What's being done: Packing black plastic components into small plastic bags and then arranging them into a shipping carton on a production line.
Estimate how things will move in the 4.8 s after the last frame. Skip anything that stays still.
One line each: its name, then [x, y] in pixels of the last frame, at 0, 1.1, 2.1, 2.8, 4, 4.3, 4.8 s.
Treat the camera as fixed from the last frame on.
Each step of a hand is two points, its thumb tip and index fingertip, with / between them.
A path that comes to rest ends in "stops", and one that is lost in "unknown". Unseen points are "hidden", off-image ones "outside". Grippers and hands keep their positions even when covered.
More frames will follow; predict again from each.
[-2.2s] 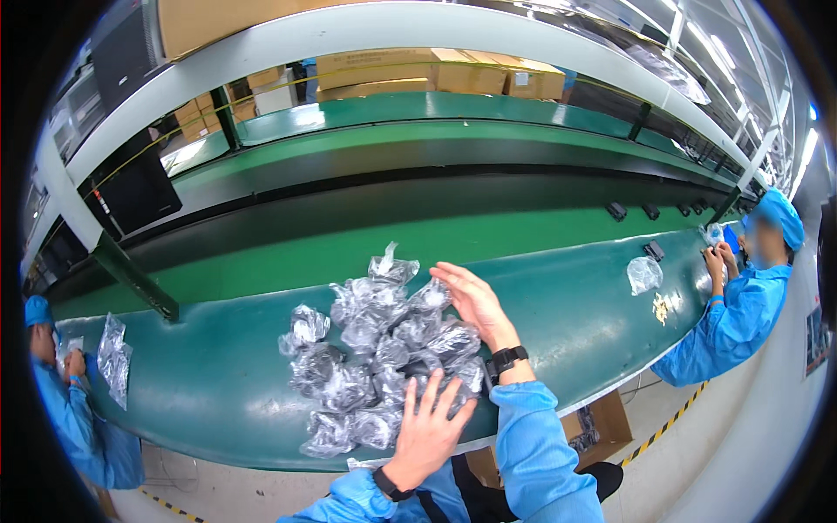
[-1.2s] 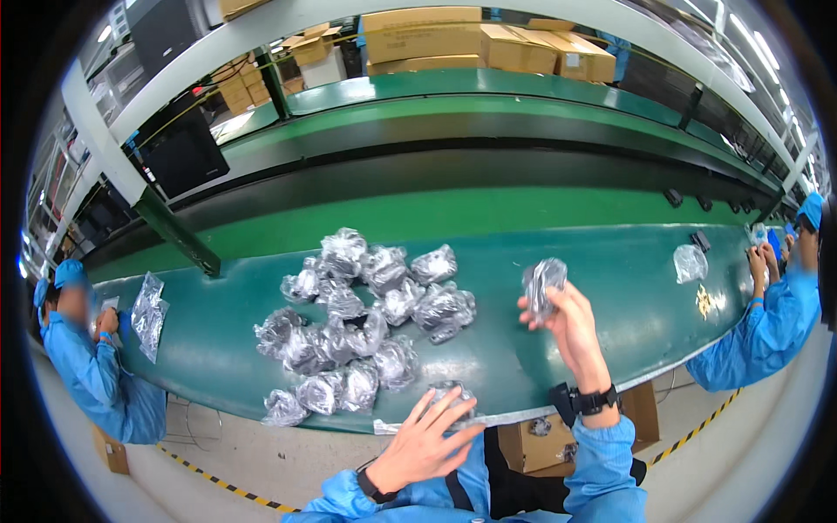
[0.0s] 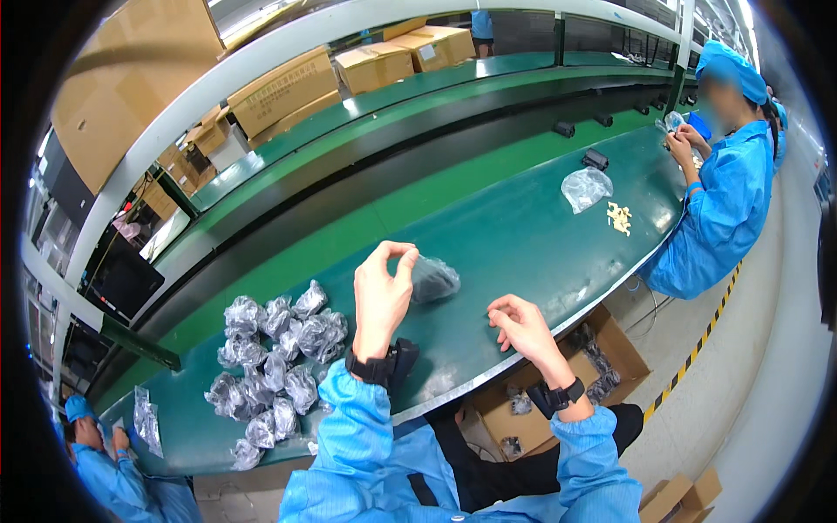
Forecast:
black plastic component: [435, 280] [410, 320] [389, 199] [430, 165] stops
black plastic component: [323, 335] [323, 335] [323, 335] [323, 335] [323, 335] [324, 339] [335, 312]
clear plastic bag: [430, 277] [370, 441] hidden hidden hidden hidden hidden
clear plastic bag: [310, 299] [310, 299] [310, 299] [310, 288] [433, 288] [430, 313] [424, 354]
clear plastic bag: [323, 332] [323, 332] [323, 332] [323, 332] [323, 332] [323, 335] [332, 306]
left hand: [408, 244]/[404, 245] [317, 448]/[312, 447] [388, 424]/[385, 422] [368, 425]/[364, 432] [429, 274]/[421, 275] [408, 273]/[406, 272] [428, 281]/[418, 278]
right hand: [493, 312]/[490, 311] [451, 342]/[427, 330] [412, 214]/[413, 209] [331, 298]/[332, 291] [327, 308]/[328, 298] [327, 300]/[326, 301] [333, 288]/[346, 290]

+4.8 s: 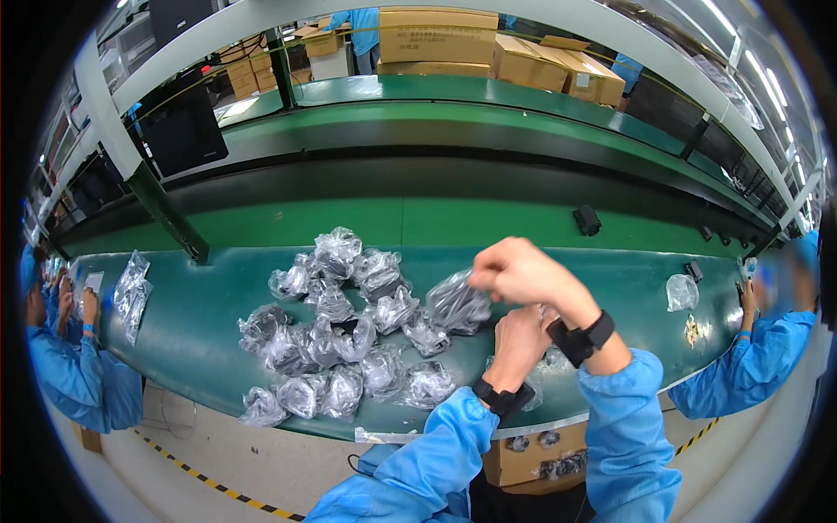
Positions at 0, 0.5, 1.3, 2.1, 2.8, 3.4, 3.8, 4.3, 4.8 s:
black plastic component: [455, 305] [544, 320] [533, 341] [567, 239] [518, 219] [553, 213] stops
black plastic component: hidden hidden [530, 344] [530, 344] [530, 344] [523, 331] [493, 241] [468, 211] [468, 211]
clear plastic bag: [526, 384] [525, 365] [532, 337] hidden hidden hidden hidden hidden hidden
clear plastic bag: [459, 299] [537, 296] [546, 303] [475, 438] [480, 449] [483, 459] [487, 454] [467, 453] [562, 515]
left hand: [551, 315]/[542, 307] [533, 280]/[528, 280] [534, 244]/[531, 241] [464, 443]/[460, 448] [471, 466]/[480, 452] [471, 462]/[479, 450] [472, 462]/[479, 450] [470, 443]/[473, 438] [573, 519]/[593, 477]
right hand: [470, 281]/[480, 288] [544, 248]/[551, 251] [577, 286]/[579, 284] [585, 249]/[564, 231] [530, 226]/[518, 195] [516, 330]/[545, 313] [493, 263]/[492, 239] [506, 215]/[510, 196] [727, 404]/[726, 379]

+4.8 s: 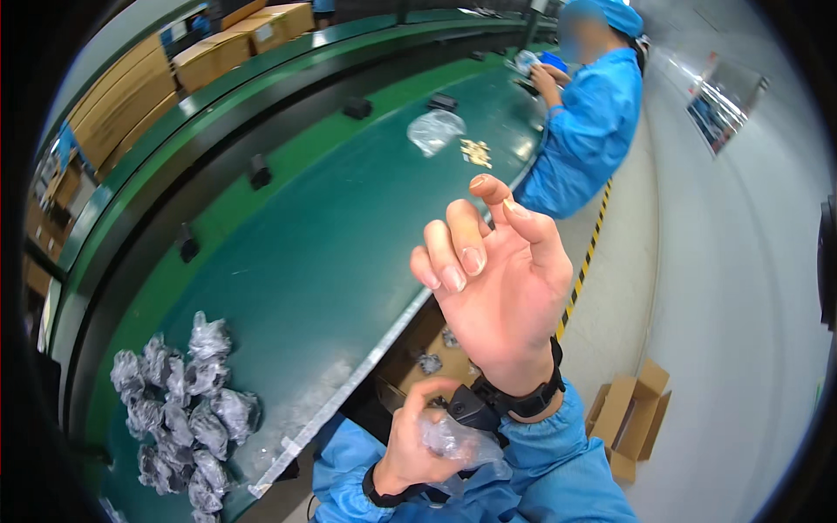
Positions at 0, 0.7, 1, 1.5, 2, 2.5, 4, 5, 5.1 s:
clear plastic bag: [460, 442] [500, 423] [484, 360] [481, 355] [459, 365] [428, 376] hidden hidden hidden
handful of bagged black components: hidden hidden hidden hidden [509, 299] [509, 299] [496, 293] [455, 333] [473, 331]
left hand: [475, 441]/[452, 386] [527, 407]/[499, 379] [505, 328]/[499, 324] [503, 314]/[497, 317] [467, 330]/[465, 337] [441, 328]/[439, 342] [438, 370]/[435, 376] [469, 347]/[453, 336] [475, 348]/[457, 333]
right hand: [520, 205]/[475, 179] [528, 245]/[531, 225] [478, 208]/[477, 199] [487, 232]/[489, 231] [465, 283]/[460, 282] [489, 301]/[484, 301] [483, 301]/[492, 299] [457, 335]/[453, 337] [465, 333]/[460, 331]

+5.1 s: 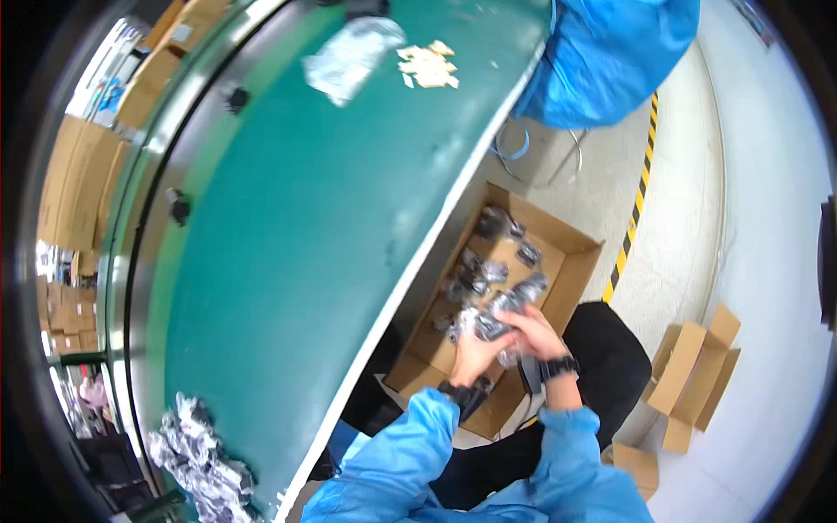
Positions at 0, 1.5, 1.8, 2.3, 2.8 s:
handful of bagged black components: [498, 315] [207, 390] hidden hidden hidden
bunch of bagged black components: [481, 264] [481, 264] [493, 248] [489, 266] [495, 283]
left hand: [505, 333]/[483, 311] [492, 327]/[491, 311] [435, 315]/[423, 293] [450, 311]/[438, 301] [460, 335]/[429, 321]
right hand: [489, 317]/[486, 309] [537, 249]/[540, 247] [479, 235]/[483, 225] [474, 258]/[478, 245] [504, 272]/[522, 261]

